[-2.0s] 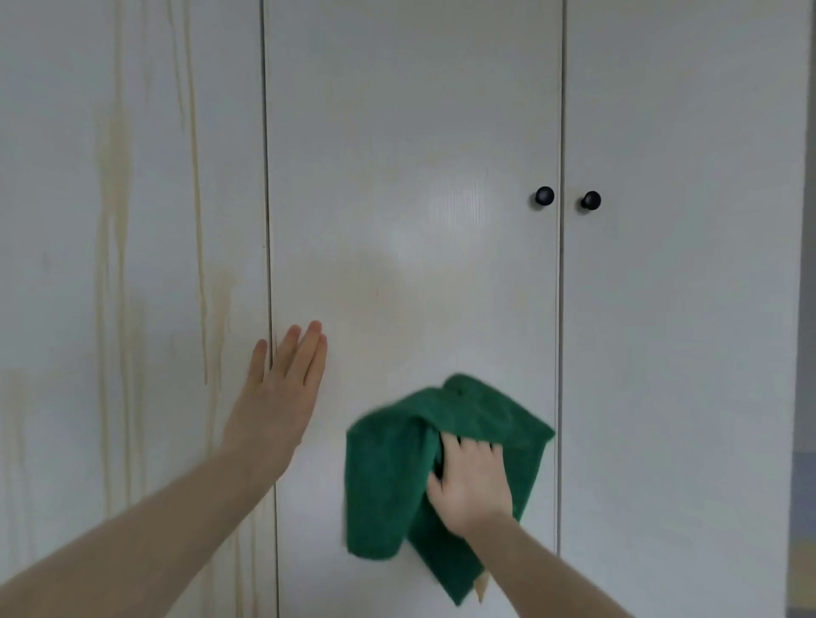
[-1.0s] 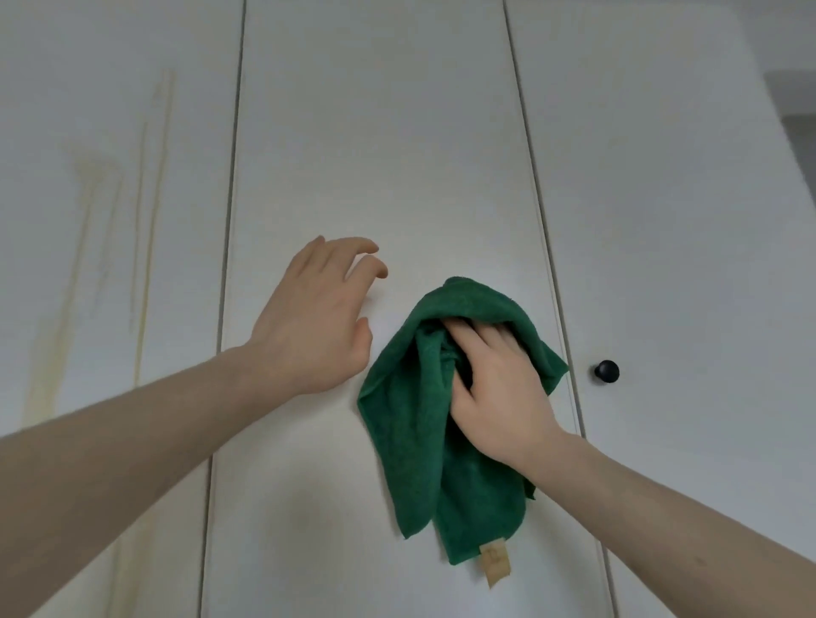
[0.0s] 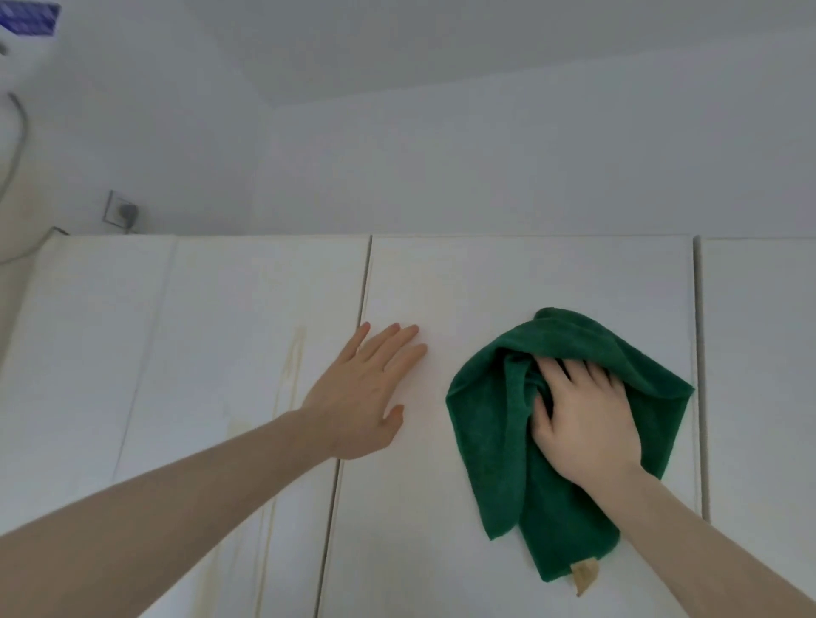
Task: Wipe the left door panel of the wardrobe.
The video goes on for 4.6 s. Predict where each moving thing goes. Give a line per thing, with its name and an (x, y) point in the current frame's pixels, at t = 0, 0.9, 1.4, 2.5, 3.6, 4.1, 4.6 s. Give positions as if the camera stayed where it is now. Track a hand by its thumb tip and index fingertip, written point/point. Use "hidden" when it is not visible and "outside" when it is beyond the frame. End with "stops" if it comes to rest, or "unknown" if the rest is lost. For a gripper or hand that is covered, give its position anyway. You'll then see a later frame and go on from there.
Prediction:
green cleaning cloth: (551, 427) (513, 420) (305, 376) (299, 320) (299, 328) (182, 370) (267, 347)
left hand: (402, 400)/(422, 339) (358, 345)/(375, 304) (186, 253)/(195, 215) (187, 250)/(199, 234) (187, 254)/(198, 233) (183, 253)/(199, 232) (188, 257)/(200, 235)
right hand: (538, 389)/(536, 356) (494, 377)/(495, 349) (310, 333)/(318, 308) (287, 290)/(299, 265) (287, 298)/(310, 272) (172, 361)/(180, 332) (252, 329)/(282, 299)

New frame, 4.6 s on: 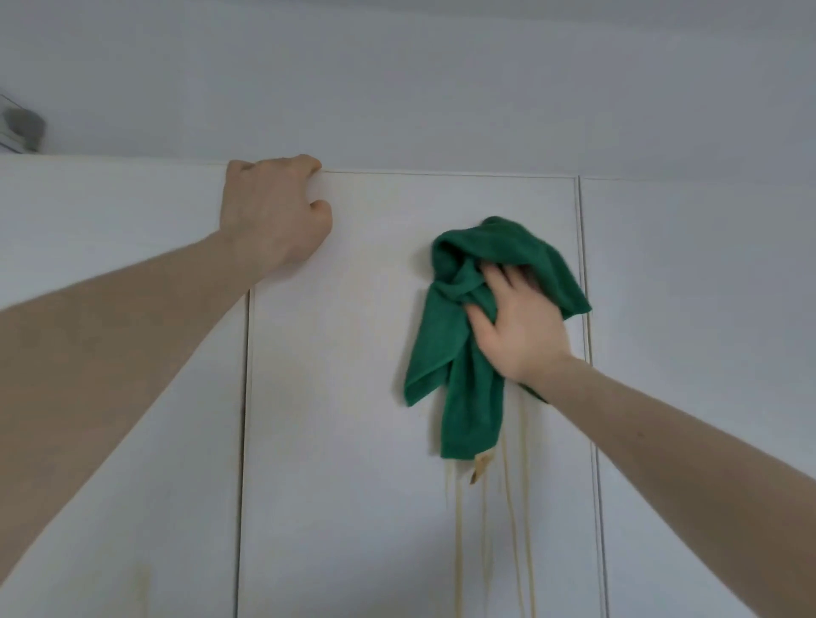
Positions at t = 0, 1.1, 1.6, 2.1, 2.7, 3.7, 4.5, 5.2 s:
green cleaning cloth: (478, 319) (401, 351) (511, 304) (346, 369) (524, 353) (352, 260) (503, 332) (419, 279)
left hand: (311, 199)/(309, 165) (299, 204)/(309, 163) (300, 209)/(309, 156) (298, 212)/(311, 154) (374, 338)/(397, 244) (344, 297)/(355, 243) (542, 365)/(541, 335) (418, 303)/(419, 249)
right hand: (466, 296)/(477, 256) (392, 332)/(400, 284) (503, 282)/(512, 246) (347, 357)/(339, 320) (529, 314)/(519, 289) (622, 317)/(606, 266) (610, 327)/(601, 280) (610, 330)/(601, 284)

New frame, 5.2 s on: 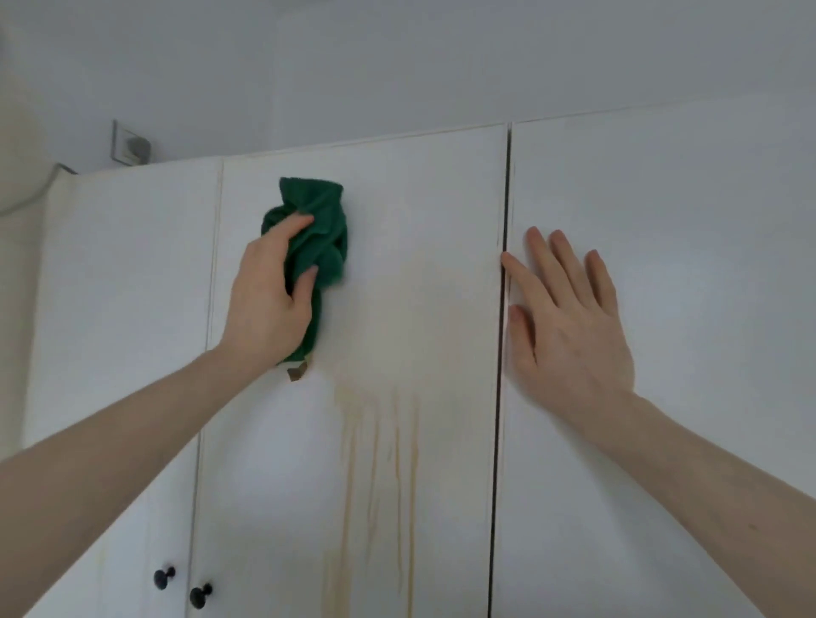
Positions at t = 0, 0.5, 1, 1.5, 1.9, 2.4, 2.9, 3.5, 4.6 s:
green cleaning cloth: (306, 248) (369, 337) (353, 315) (365, 270) (373, 437) (383, 252) (383, 398) (376, 298) (375, 421)
left hand: (308, 271)/(303, 220) (381, 372)/(393, 315) (341, 347)/(372, 306) (392, 301)/(396, 251) (379, 472)/(408, 442) (394, 276)/(407, 233) (389, 433)/(413, 402) (373, 325)/(392, 288) (360, 445)/(398, 419)

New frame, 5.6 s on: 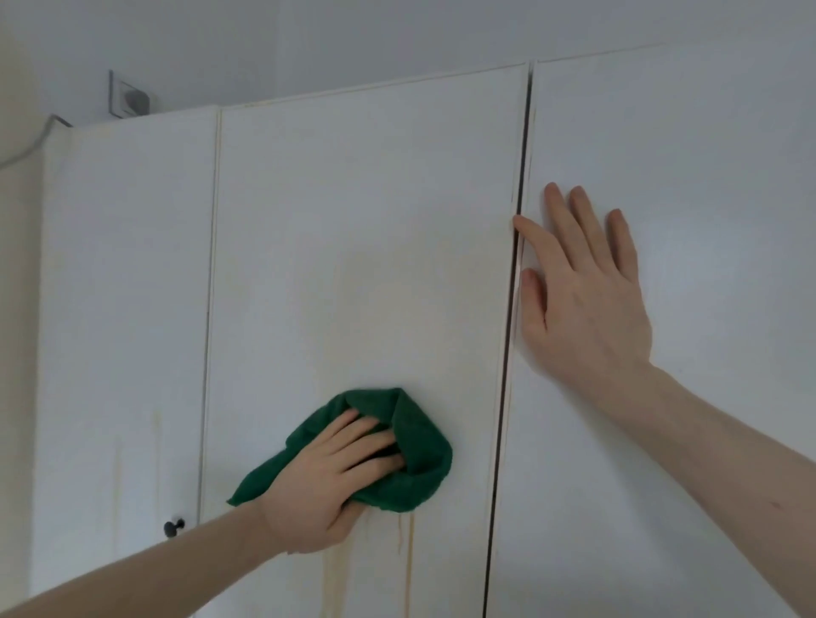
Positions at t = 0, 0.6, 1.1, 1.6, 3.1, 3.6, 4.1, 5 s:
green cleaning cloth: (370, 450) (400, 249) (380, 403) (378, 286) (385, 327) (369, 497) (377, 322) (355, 538)
left hand: (372, 477)/(410, 453) (414, 272)/(432, 232) (381, 438)/(411, 404) (393, 314)/(406, 272) (404, 352)/(420, 311) (389, 528)/(417, 496) (387, 339)/(407, 298) (368, 573)/(404, 548)
right hand: (539, 268)/(535, 212) (542, 269)/(535, 213) (540, 267)/(536, 213) (540, 266)/(534, 213) (524, 361)/(502, 311) (524, 363)/(504, 315) (527, 363)/(507, 314) (523, 366)/(502, 322)

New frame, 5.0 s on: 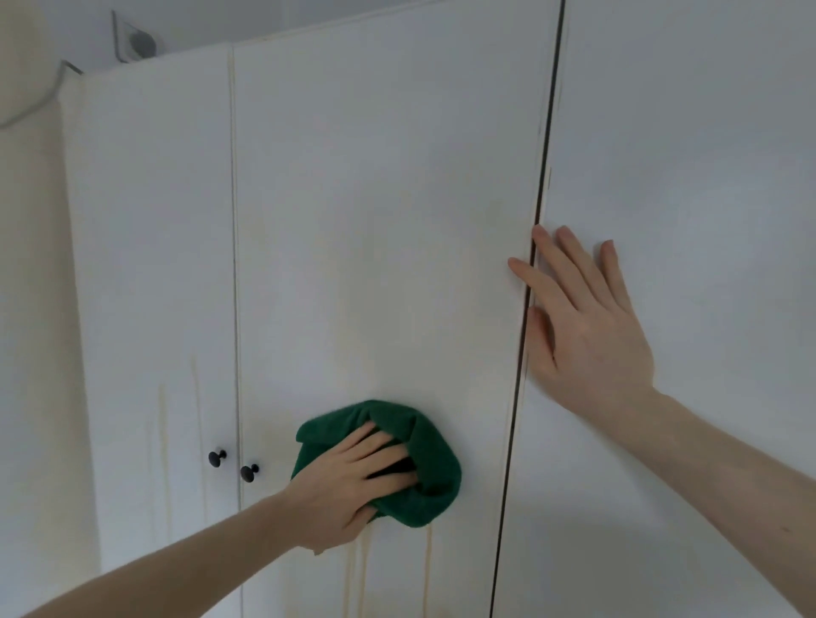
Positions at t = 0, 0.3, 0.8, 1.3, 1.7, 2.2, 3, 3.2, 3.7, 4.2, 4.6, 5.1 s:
green cleaning cloth: (383, 461) (379, 306) (417, 341) (378, 437) (403, 315) (377, 480) (372, 353) (371, 414) (355, 502) (420, 420) (389, 540) (367, 413)
left hand: (395, 490)/(428, 470) (388, 311)/(403, 267) (434, 363)/(450, 322) (376, 450)/(408, 424) (419, 323)/(436, 280) (390, 505)/(416, 481) (394, 355)/(402, 317) (390, 424)/(405, 391) (364, 518)/(393, 494) (439, 433)/(457, 396) (403, 571)/(429, 548) (376, 419)/(395, 380)
right hand: (545, 300)/(525, 257) (540, 337)/(518, 286) (539, 333)/(522, 282) (538, 334)/(520, 286) (539, 333)/(519, 284) (538, 334)/(518, 286) (539, 333)/(517, 287) (539, 334)/(517, 289) (537, 334)/(515, 290) (532, 346)/(511, 300) (533, 346)/(512, 303) (521, 379)/(502, 330)

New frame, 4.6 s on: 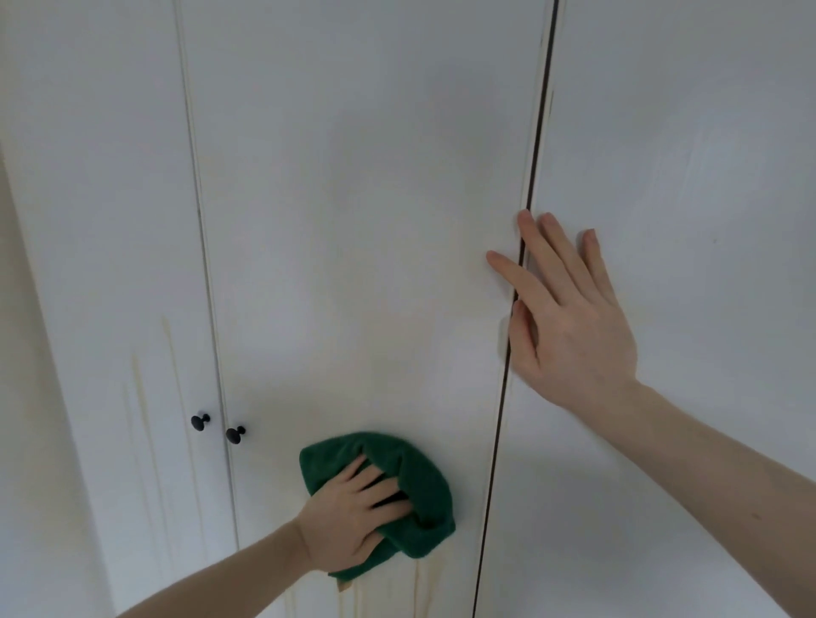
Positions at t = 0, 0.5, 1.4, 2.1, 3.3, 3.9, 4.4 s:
green cleaning cloth: (380, 494) (353, 372) (377, 506) (379, 420) (402, 486) (395, 541) (389, 509)
left hand: (395, 522)/(420, 500) (363, 378)/(382, 337) (388, 542)/(416, 511) (393, 445)/(421, 410) (413, 524)/(440, 486) (393, 584)/(423, 554) (392, 539)/(419, 507)
right hand: (528, 296)/(506, 250) (514, 331)/(495, 279) (485, 372)/(479, 321) (492, 426)/(500, 368) (490, 423)/(506, 370) stops

